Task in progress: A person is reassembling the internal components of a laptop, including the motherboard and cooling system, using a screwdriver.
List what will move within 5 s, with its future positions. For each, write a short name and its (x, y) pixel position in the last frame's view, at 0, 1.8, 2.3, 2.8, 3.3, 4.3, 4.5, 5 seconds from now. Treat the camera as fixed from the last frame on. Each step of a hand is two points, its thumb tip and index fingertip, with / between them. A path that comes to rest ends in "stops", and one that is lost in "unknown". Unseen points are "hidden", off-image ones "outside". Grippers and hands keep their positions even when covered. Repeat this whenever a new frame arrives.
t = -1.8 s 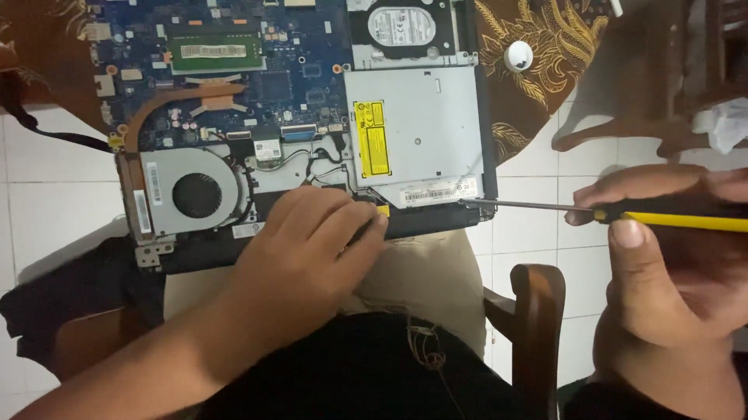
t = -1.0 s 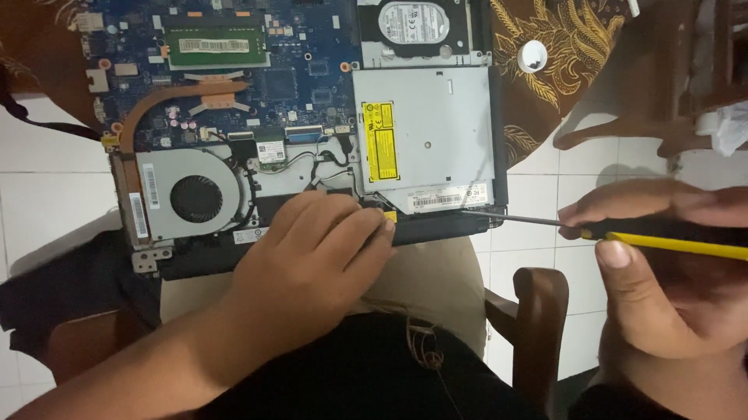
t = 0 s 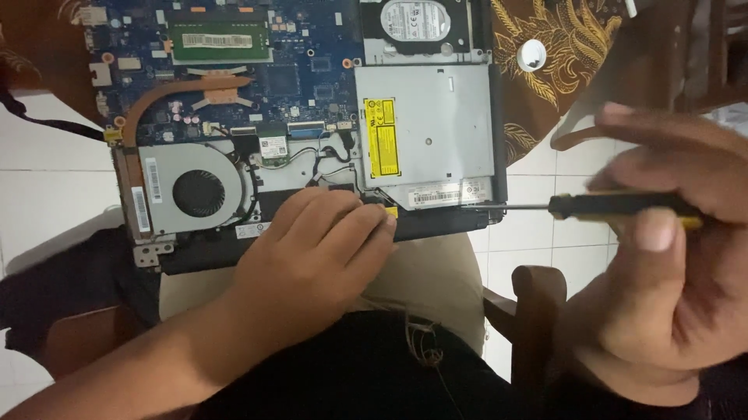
yellow and black screwdriver: (582, 207) (574, 192) (585, 217) (577, 214) (581, 225) (641, 216) (628, 211) (636, 147)
open laptop with exposed motherboard: (297, 112) (294, 121) (313, 120) (312, 121) (313, 120) (315, 122) (312, 121) (306, 112)
left hand: (383, 229)/(389, 223) (381, 219)/(366, 248) (398, 221)/(383, 241) (388, 226)/(396, 231) (383, 226)/(397, 229) (391, 224)/(396, 230) (391, 225)/(396, 233) (395, 218)/(390, 235)
right hand: (666, 206)/(622, 182) (631, 199)/(589, 166) (597, 215)/(655, 186) (621, 223)/(660, 169) (638, 267)/(648, 204) (723, 235)/outside (703, 221)/outside (723, 142)/(690, 143)

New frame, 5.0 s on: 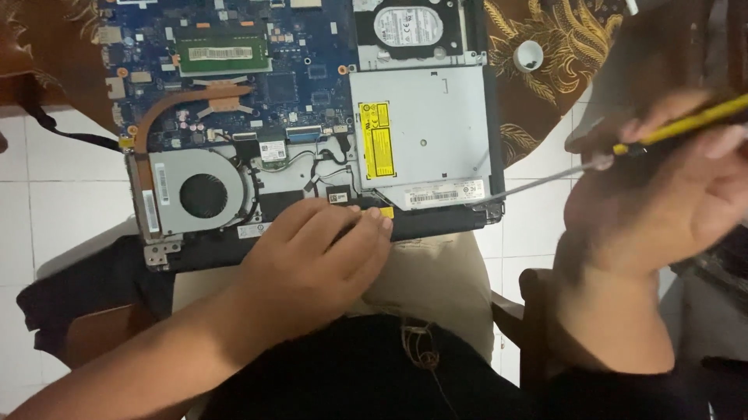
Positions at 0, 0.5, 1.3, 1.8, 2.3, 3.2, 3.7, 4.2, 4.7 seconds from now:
yellow and black screwdriver: (631, 146) (594, 187) (639, 133) (521, 119) (510, 117) (502, 131) (519, 112) (505, 117) (525, 123)
open laptop with exposed motherboard: (298, 119) (298, 117) (304, 122) (310, 120) (314, 118) (340, 120) (348, 122) (309, 117) (334, 123)
left hand: (388, 221)/(382, 238) (386, 222)/(385, 230) (379, 230)/(386, 230) (373, 247)/(358, 220) (372, 253)/(351, 228) (396, 340)/(398, 310) (48, 119)/(67, 126) (101, 102)/(90, 100) (125, 93)/(126, 127)
right hand: (720, 137)/(688, 139) (684, 186)/(601, 188) (640, 113)/(668, 54) (501, 122)/(494, 83) (484, 122)/(487, 82) (468, 148)/(487, 83) (505, 115)/(506, 79) (484, 123)/(488, 90) (483, 130)/(517, 94)

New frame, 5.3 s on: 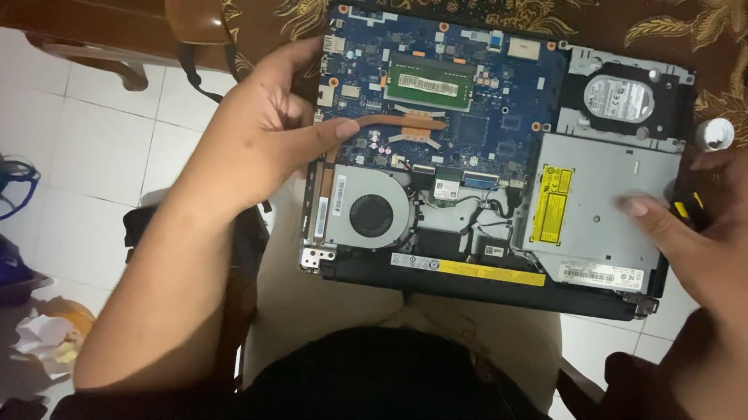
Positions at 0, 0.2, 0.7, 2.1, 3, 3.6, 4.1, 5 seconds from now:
yellow and black screwdriver: (687, 210) (688, 211) (689, 209) outside (685, 176) (684, 176) (695, 169) outside
open laptop with exposed motherboard: (496, 160) (497, 160) (498, 161) (477, 164) stops
left hand: (353, 129)/(323, 42) (356, 158)/(324, 40) (351, 150)/(330, 44) (324, 99)/(335, 54) (330, 94)/(339, 55) stops
right hand: (618, 202)/(682, 171) (628, 207)/(688, 170) (626, 203)/(675, 162) outside (695, 179)/outside (721, 185)/outside (740, 174)/outside outside

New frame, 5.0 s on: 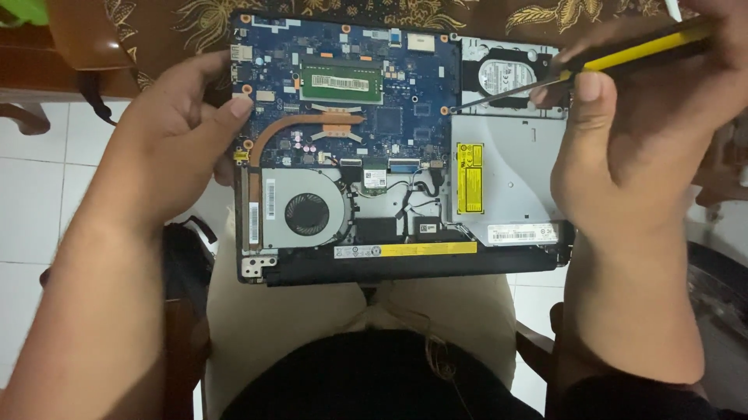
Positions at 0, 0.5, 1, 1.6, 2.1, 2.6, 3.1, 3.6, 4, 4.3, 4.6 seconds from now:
yellow and black screwdriver: (581, 69) (565, 46) (548, 48) (580, 43) outside (735, 44) (728, 50) (732, 60) (727, 73) (714, 80) (708, 82)
open laptop with exposed motherboard: (404, 152) (403, 148) (402, 147) (403, 149) (393, 158) (388, 161) stops
left hand: (246, 101)/(250, 63) (240, 100)/(243, 58) (239, 99)/(245, 57) (238, 100)/(233, 53) (237, 99)/(226, 55) (237, 104)/(221, 57) (240, 105)/(243, 62) (237, 105)/(230, 60) (239, 106)/(237, 59) stops
right hand: (593, 69)/outside (596, 53)/outside (569, 57)/outside (614, 42)/outside outside outside outside outside outside (732, 79)/outside (724, 80)/outside

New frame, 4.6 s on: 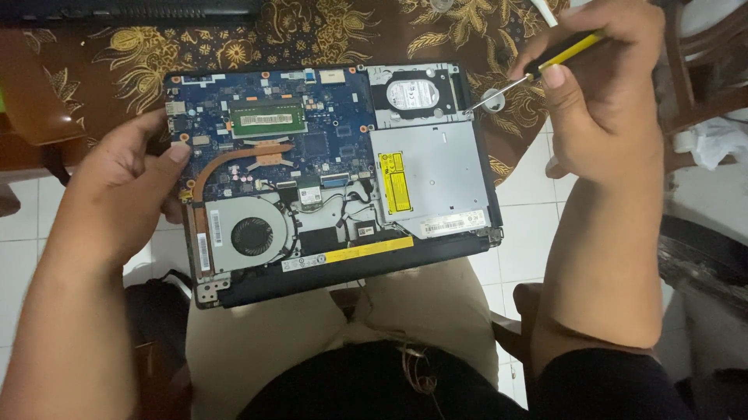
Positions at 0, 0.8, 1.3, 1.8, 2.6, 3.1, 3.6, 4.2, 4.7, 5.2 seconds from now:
yellow and black screwdriver: (540, 69) (541, 75) (537, 80) (538, 59) (572, 14) (548, 21) (545, 20) (528, 10) outside outside
left hand: (184, 149)/(183, 113) (182, 149)/(167, 111) (184, 150)/(186, 115) (181, 150)/(166, 111) (180, 147)/(170, 113) (180, 151)/(171, 115) (181, 150)/(178, 114) (176, 147)/(157, 107) (169, 143)/(158, 109) (161, 147)/(153, 109)
right hand: (550, 66)/(574, 28) (531, 71)/(569, 34) (521, 75)/(567, 41) (584, 38)/outside (563, 2)/outside (539, 11)/outside (539, 7)/outside outside outside outside

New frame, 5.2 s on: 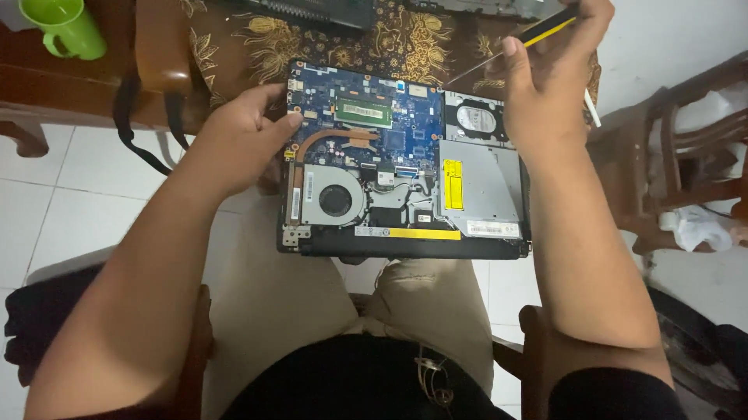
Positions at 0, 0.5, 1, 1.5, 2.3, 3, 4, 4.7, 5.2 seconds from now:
yellow and black screwdriver: (520, 41) (516, 35) (519, 35) (503, 33) (467, 50) (435, 74) (431, 74) (384, 83) (378, 74)
right hand: (517, 36)/outside (515, 34)/outside (519, 33)/outside (509, 34)/(517, 7) (455, 51)/outside (431, 76)/(460, 30) (445, 57)/(463, 13) (394, 81)/(411, 45) (387, 67)/(396, 22)

